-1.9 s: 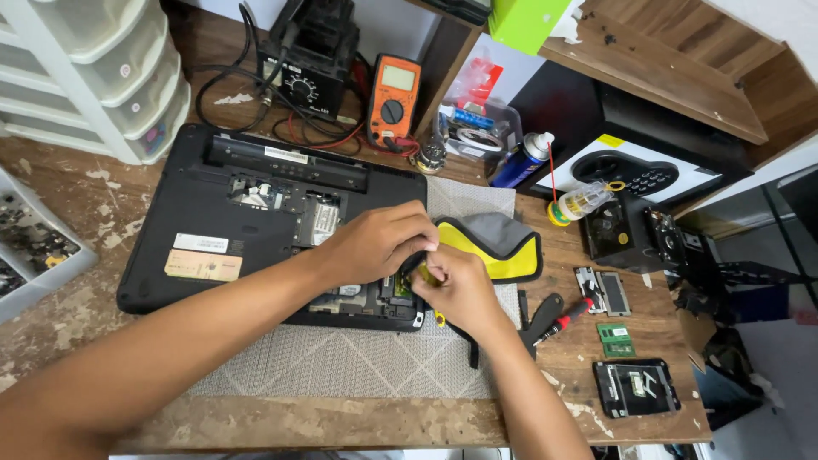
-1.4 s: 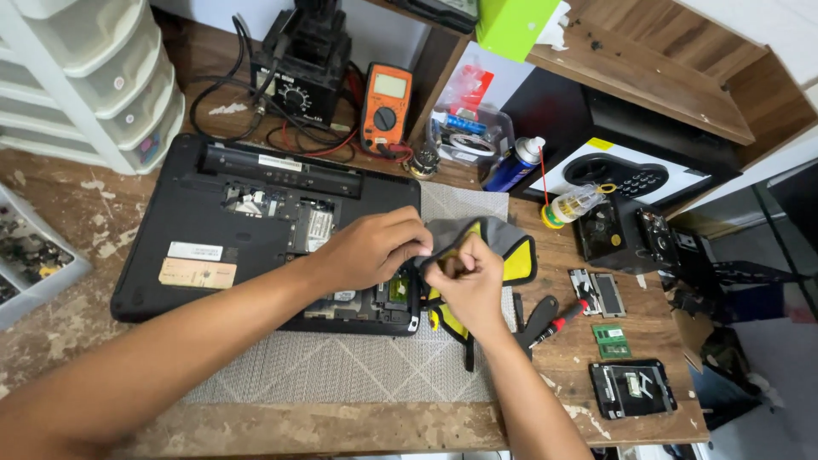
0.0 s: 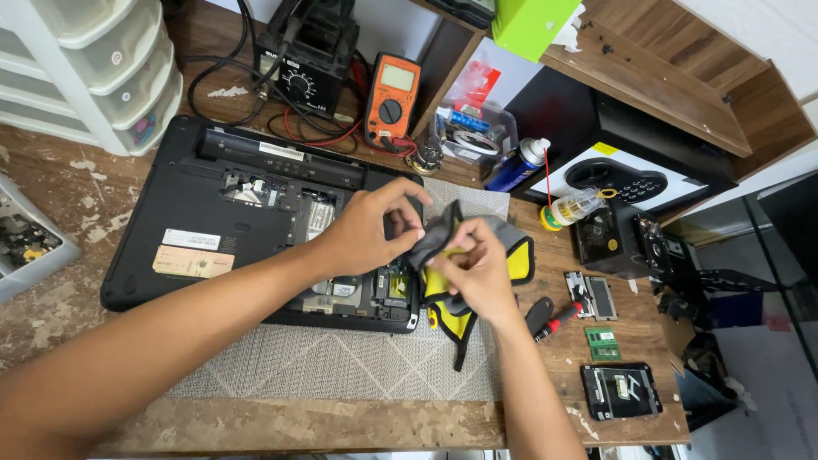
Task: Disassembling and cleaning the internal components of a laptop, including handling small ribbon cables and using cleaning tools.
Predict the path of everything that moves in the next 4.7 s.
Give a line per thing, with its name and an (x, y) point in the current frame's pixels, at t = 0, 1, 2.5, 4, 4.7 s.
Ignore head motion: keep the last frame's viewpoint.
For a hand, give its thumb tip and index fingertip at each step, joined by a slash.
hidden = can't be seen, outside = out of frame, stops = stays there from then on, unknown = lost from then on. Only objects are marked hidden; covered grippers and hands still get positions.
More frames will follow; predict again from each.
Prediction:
left hand: (416, 235)/(430, 205) (422, 241)/(428, 223) (424, 238)/(425, 239) stops
right hand: (432, 262)/(455, 245) (420, 255)/(431, 265) stops

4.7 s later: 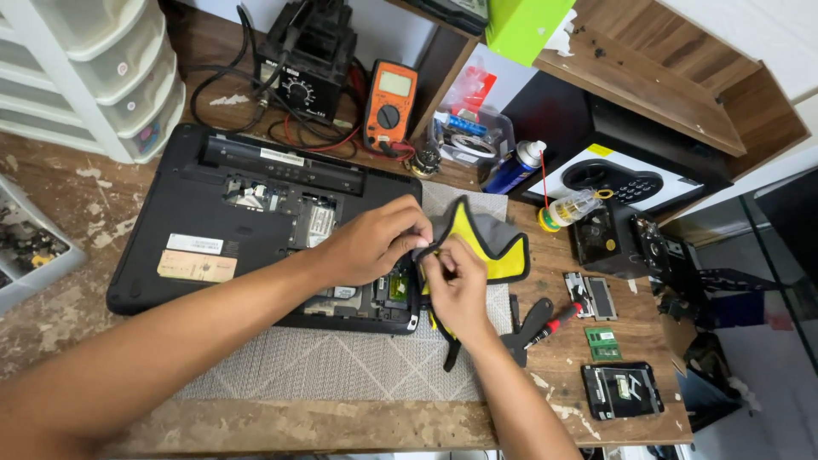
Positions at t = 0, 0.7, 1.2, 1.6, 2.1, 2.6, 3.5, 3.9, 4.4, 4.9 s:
thin black wire with metal connector: hidden hidden hidden (421, 256) (416, 252) (411, 249) (399, 249) stops
left hand: (426, 236)/(421, 240) (426, 241)/(418, 243) (425, 234)/(423, 237) (426, 235)/(429, 235) (396, 278)/(402, 277) (407, 253)/(410, 257) (398, 247)/(401, 248) (397, 246)/(405, 248) (404, 239)/(405, 245) (405, 244)/(406, 246)
right hand: (427, 250)/(431, 262) (406, 280)/(421, 288) (411, 273)/(414, 269) (433, 253)/(430, 257) (435, 252)/(435, 256) (425, 252)/(429, 259) (407, 255)/(420, 266) (406, 255)/(423, 267) (398, 270)/(424, 274) (402, 268)/(427, 276)

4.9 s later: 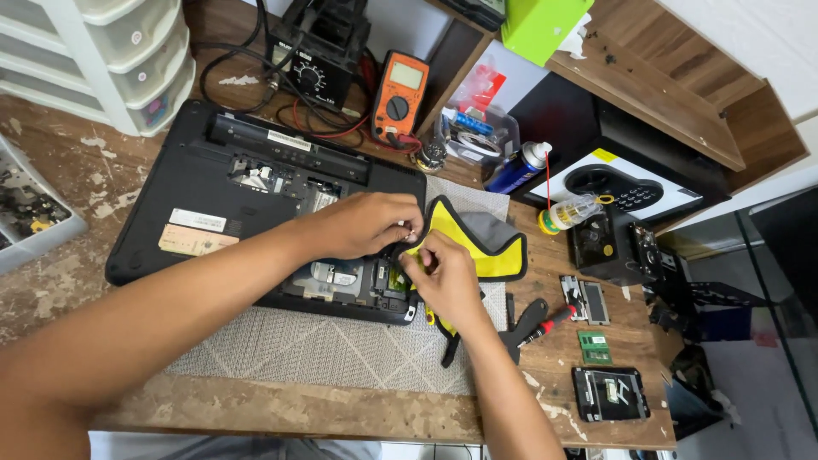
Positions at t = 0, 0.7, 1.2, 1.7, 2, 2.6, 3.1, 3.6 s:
yellow and grey cleaning cloth: (472, 250) (472, 253) (518, 257) (515, 265) (546, 269) stops
yellow brush and orange-black pen tool: (429, 314) (429, 314) (429, 314) (429, 314) (429, 314) (438, 252) (521, 311) (560, 377)
thin black wire with metal connector: (403, 240) (405, 237) (421, 235) (423, 233) (422, 233) (420, 234) (415, 236) (412, 235)
left hand: (408, 233)/(409, 235) (408, 231)/(412, 234) (417, 233)/(416, 236) (419, 249)/(411, 247) (413, 255)/(410, 248) (414, 253)/(410, 248) (408, 259)/(396, 253) (408, 256)/(394, 250)
right hand: (404, 258)/(428, 268) (425, 254)/(449, 266) (565, 237)/(567, 236) (485, 264)/(480, 235) (528, 255)/(525, 239) (432, 272)/(444, 256) (513, 296)/(513, 276) (562, 368)/(575, 370)

